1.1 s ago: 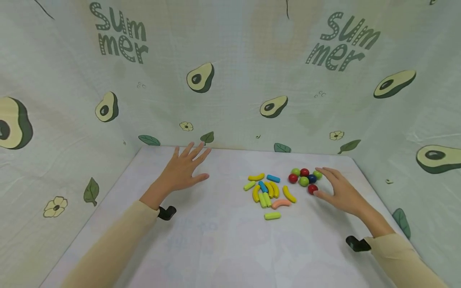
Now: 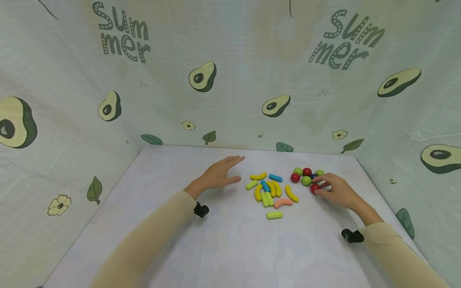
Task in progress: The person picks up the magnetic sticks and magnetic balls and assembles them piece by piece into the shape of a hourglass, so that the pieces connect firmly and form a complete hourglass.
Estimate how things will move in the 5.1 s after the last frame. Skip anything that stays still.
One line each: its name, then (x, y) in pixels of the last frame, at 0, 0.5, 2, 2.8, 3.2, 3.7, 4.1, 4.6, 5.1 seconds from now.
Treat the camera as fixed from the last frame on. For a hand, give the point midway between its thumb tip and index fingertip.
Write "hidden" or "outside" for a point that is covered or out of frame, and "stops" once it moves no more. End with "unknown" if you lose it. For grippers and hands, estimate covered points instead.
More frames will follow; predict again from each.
yellow curved magnetic stick: (259, 177) (259, 177) (260, 176) (256, 172) (247, 172) (234, 177) (230, 185) stops
left hand: (244, 169) (251, 172) (261, 177) (258, 173) (248, 173) (234, 179) (230, 186) stops

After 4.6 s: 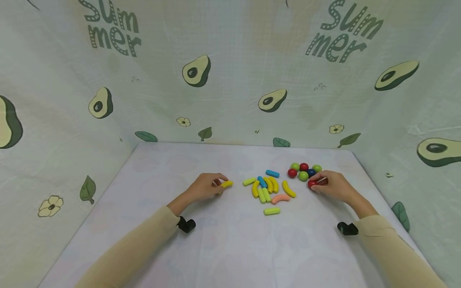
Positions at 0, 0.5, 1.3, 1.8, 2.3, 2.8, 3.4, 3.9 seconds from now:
red magnetic ball: (312, 184) (313, 185) (307, 183) (280, 185) (251, 189) (240, 190) (236, 189) (234, 188)
right hand: (315, 188) (316, 188) (310, 185) (281, 187) (251, 191) (239, 192) (235, 190) (234, 189)

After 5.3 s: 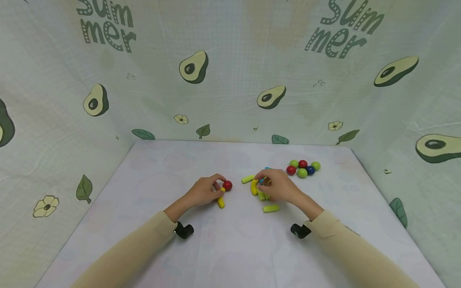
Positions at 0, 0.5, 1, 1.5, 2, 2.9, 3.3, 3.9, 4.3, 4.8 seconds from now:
yellow curved magnetic stick: (220, 199) (220, 199) (220, 199) (220, 199) (220, 199) (218, 200) (218, 204) (220, 207) (221, 208) (223, 210)
red magnetic ball: (228, 186) (228, 186) (228, 186) (227, 185) (227, 186) (224, 186) (222, 188) (219, 192) (219, 194) (219, 195)
pink curved magnetic stick: (280, 195) (280, 195) (278, 195) (265, 186) (249, 182) (236, 183) (232, 183) (230, 184) stops
right hand: (259, 186) (280, 197) (282, 199) (267, 190) (252, 184) (239, 185) (237, 185) (234, 185) stops

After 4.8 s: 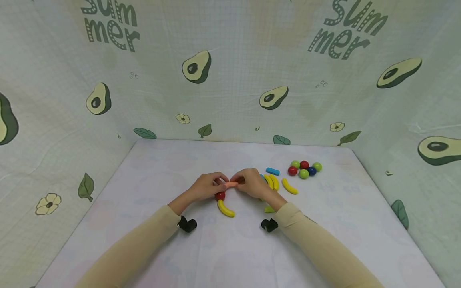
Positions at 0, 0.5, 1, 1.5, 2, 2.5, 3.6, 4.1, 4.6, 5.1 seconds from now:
red magnetic ball: (292, 171) (292, 171) (292, 171) (293, 171) (292, 171) (286, 169) (250, 180) (242, 184) (240, 185) (237, 185)
right hand: (233, 186) (243, 183) (288, 172) (293, 172) (293, 174) (288, 172) (250, 182) (242, 186) (240, 187) (238, 187)

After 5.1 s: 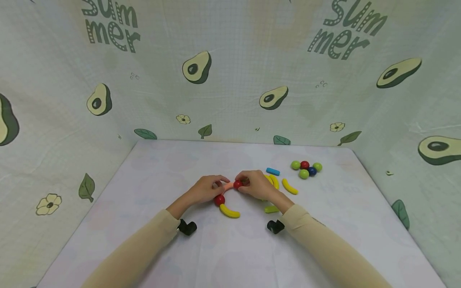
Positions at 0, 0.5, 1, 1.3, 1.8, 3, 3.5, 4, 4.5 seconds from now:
yellow curved magnetic stick: (289, 187) (289, 187) (289, 187) (289, 187) (289, 187) (290, 183) (290, 181) (272, 178) (251, 179)
right hand: (238, 187) (235, 186) (239, 184) (256, 180) (287, 182) (293, 184) (292, 183) (276, 180) (254, 181)

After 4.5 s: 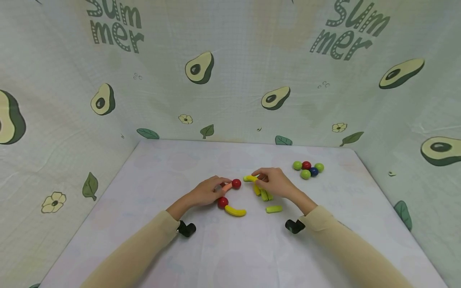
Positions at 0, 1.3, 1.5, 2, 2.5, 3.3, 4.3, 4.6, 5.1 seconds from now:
yellow curved magnetic stick: (235, 212) (233, 210) (235, 211) (243, 213) (242, 213) (246, 214) stops
red magnetic ball: (223, 202) (220, 202) (221, 205) (227, 212) (227, 214) (231, 217) stops
pink curved magnetic stick: (226, 188) (221, 188) (220, 190) (219, 202) (218, 205) stops
red magnetic ball: (236, 184) (230, 182) (228, 183) (225, 188) (222, 190) stops
yellow curved magnetic stick: (253, 178) (243, 182) (241, 182) (238, 183) (234, 184) stops
right hand: (256, 181) (244, 183) (242, 183) (240, 185) (238, 186) (237, 187) (301, 172) (306, 174) (306, 179)

